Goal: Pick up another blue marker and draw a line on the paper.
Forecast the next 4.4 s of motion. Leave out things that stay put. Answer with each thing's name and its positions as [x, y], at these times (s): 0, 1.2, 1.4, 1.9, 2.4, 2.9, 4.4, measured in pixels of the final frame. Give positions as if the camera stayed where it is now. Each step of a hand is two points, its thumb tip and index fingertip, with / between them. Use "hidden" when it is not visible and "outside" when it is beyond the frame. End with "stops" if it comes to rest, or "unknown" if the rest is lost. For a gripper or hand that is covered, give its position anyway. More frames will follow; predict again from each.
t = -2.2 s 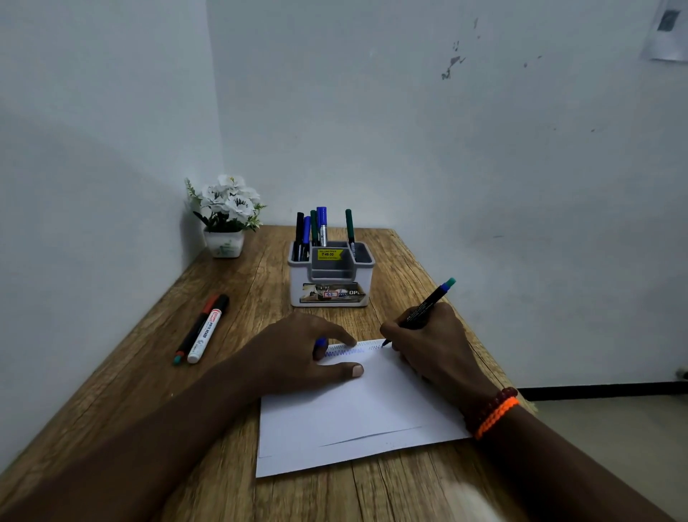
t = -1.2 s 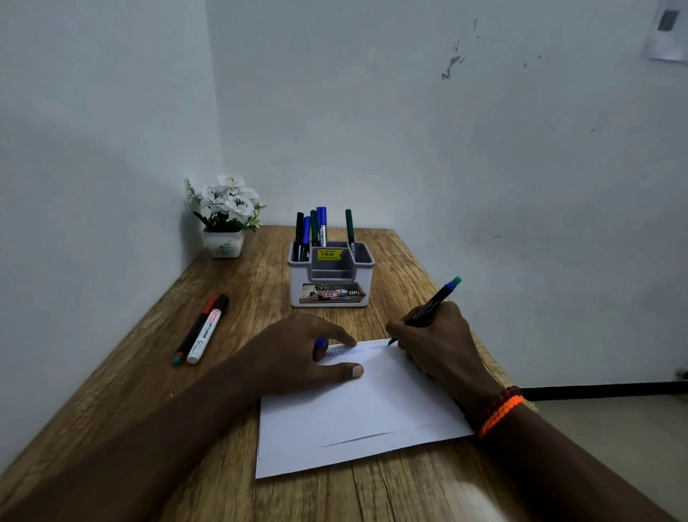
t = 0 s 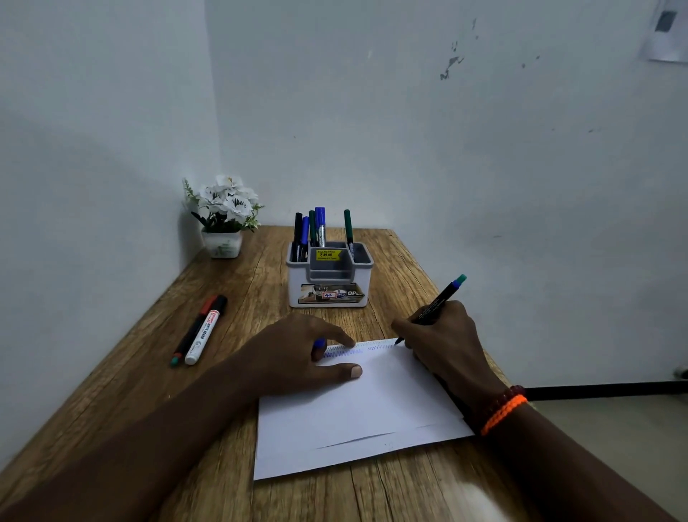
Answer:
black-barrelled blue marker: [433, 307] [439, 306] [441, 305] [448, 299] [429, 308] [420, 306] [385, 305]
blue marker cap: [319, 346] [320, 345] [319, 345] [320, 342] [317, 303] [333, 303] [345, 305]
left hand: [360, 366]/[354, 339] [359, 366]/[355, 337] [359, 365]/[354, 337] [361, 359]/[357, 325] [322, 296]/[330, 289] [328, 304]/[331, 294] [337, 313]/[342, 299]
right hand: [393, 318]/[406, 326] [400, 317]/[415, 323] [400, 318]/[416, 321] [409, 306]/[416, 315] [391, 305]/[387, 306] [399, 299]/[394, 306] [367, 305]/[363, 305]

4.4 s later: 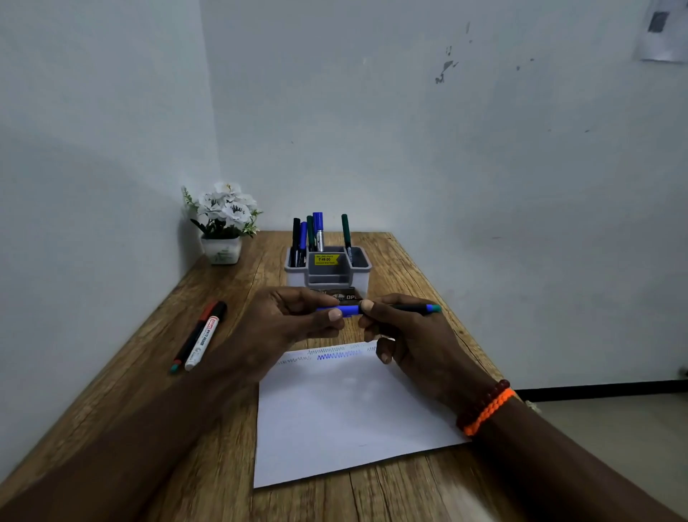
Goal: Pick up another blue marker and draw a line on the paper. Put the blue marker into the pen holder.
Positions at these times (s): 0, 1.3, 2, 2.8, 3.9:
black-barrelled blue marker: [382, 309] [354, 224] [358, 230] [351, 239] [351, 239]
blue marker cap: [342, 310] [355, 191] [360, 205] [350, 224] [350, 224]
left hand: [335, 317]/[340, 303] [316, 312]/[311, 319] [318, 315]/[310, 326] [309, 312]/[303, 318] [251, 307]/[233, 312]
right hand: [364, 309]/[361, 309] [350, 230]/[354, 172] [354, 218]/[357, 194] [326, 294]/[330, 292] [304, 352]/[307, 350]

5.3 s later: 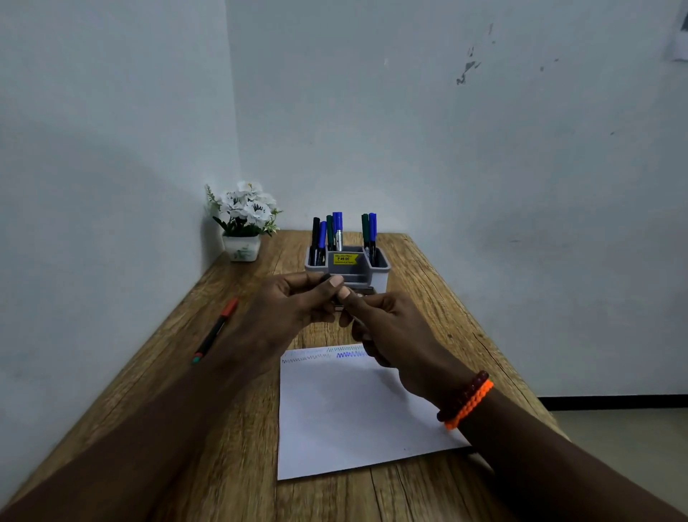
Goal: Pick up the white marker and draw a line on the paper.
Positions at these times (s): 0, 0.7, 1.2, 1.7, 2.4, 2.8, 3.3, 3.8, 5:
white marker: [346, 295] [356, 324] [350, 296] [348, 320] [321, 328] [320, 330] [324, 328] [326, 328] [334, 327]
black marker cap: [328, 281] [294, 291] [273, 313] [273, 321] stops
left hand: [337, 281]/[345, 284] [293, 268]/[308, 280] [297, 335]/[291, 331] [300, 350]/[293, 339] [292, 346]/[293, 336] [292, 345]/[293, 337] [293, 347]/[294, 337] stops
right hand: [344, 288]/[339, 325] [349, 298]/[339, 325] [350, 304]/[335, 282] [315, 319]/[315, 329] [292, 343]/[300, 348] [286, 345]/[303, 342] [290, 344]/[308, 339] [293, 342]/[313, 333] [301, 340]/[318, 335]

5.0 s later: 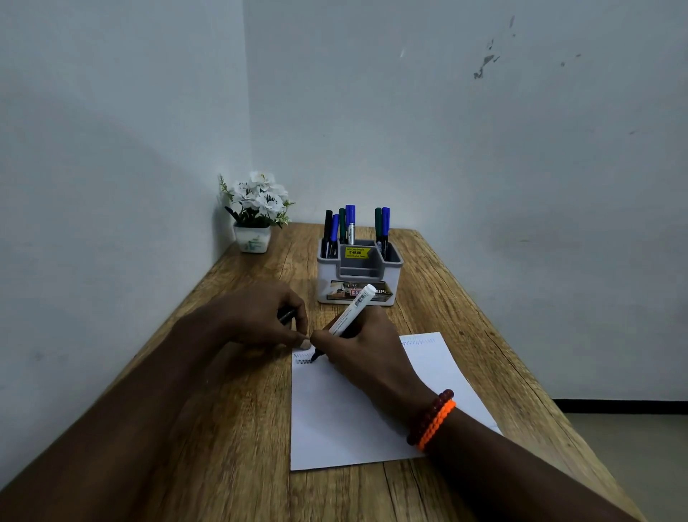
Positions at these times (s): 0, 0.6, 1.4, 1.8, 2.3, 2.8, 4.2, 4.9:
white marker: [346, 320] [349, 319] [355, 317] [359, 317] [362, 316] [364, 315] [372, 314] [402, 287]
black marker cap: [288, 315] [287, 316] [286, 316] [287, 315] [287, 316] [287, 315] [287, 316] [296, 282]
left hand: [307, 342]/[306, 332] [309, 340]/[307, 330] [312, 342]/[307, 332] [313, 343]/[307, 332] [312, 343]/[306, 334] [313, 342]/[306, 333] [312, 342]/[306, 333] [315, 288]/[323, 289]
right hand: [313, 332]/[329, 328] [316, 330]/[333, 325] [323, 329]/[339, 325] [328, 328]/[345, 328] [327, 326]/[341, 330] [332, 327]/[346, 332] [339, 323]/[351, 328] [374, 292]/[376, 301]

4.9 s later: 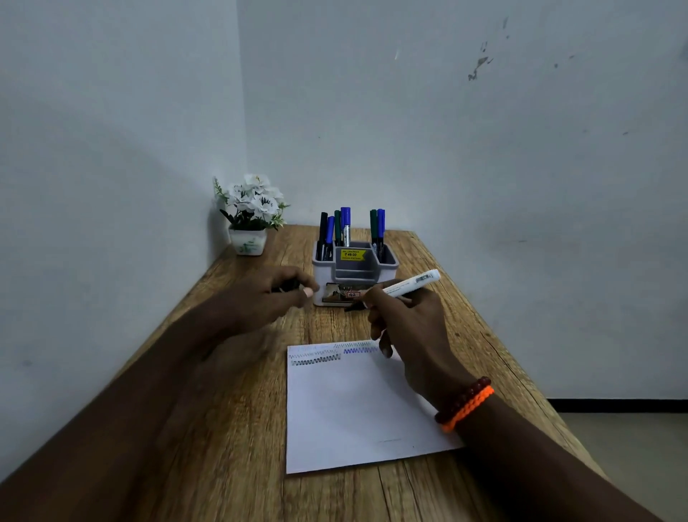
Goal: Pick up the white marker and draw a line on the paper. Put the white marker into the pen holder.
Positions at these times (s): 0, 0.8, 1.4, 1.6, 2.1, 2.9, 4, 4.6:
white marker: [397, 290] [391, 287] [381, 293] [380, 297] [357, 295] [344, 244] [327, 238] [328, 239]
black marker cap: [290, 285] [330, 291] [340, 296] [340, 299] [328, 284] [357, 205] [327, 221] [328, 224]
left hand: [310, 291]/[318, 292] [328, 301]/[333, 286] [330, 303]/[334, 288] [331, 305]/[335, 289] [316, 286]/[321, 275] [313, 298]/[304, 307] [302, 295]/[291, 304] [242, 281]/[229, 280]
right hand: [369, 295]/[371, 303] [378, 285]/[372, 290] [367, 288]/[361, 296] [364, 287]/[359, 299] [364, 292]/[360, 300] [350, 225]/[367, 198] [328, 231]/[339, 204] [329, 334]/[337, 336]

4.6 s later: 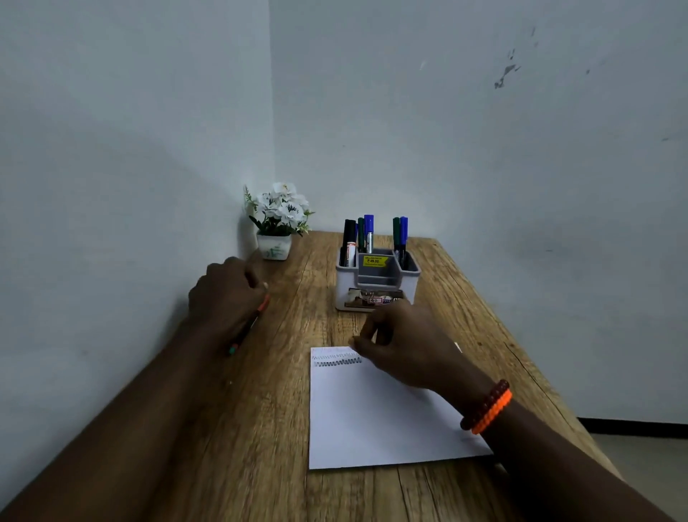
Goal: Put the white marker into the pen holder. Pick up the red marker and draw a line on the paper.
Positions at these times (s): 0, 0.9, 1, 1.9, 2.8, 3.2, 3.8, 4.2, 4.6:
black-barrelled red marker: [248, 325] [344, 312] [366, 313] [368, 302] [418, 323] [428, 309] [427, 337] [417, 327] [416, 327]
red marker cap: [262, 303] [336, 275] [350, 277] [348, 284] [332, 322] [332, 328] [333, 333] stops
left hand: [269, 284]/[257, 283] [331, 272]/[338, 283] [344, 279]/[355, 282] [358, 286]/[366, 290] [358, 329]/[355, 332] [362, 359]/[367, 335] [369, 369]/[367, 345] stops
right hand: [351, 338]/[359, 340] [362, 297]/[357, 315] [368, 286]/[352, 308] [363, 290]/[355, 318] [414, 293]/[389, 289] [392, 293]/[396, 311] [383, 345]/[384, 349] stops

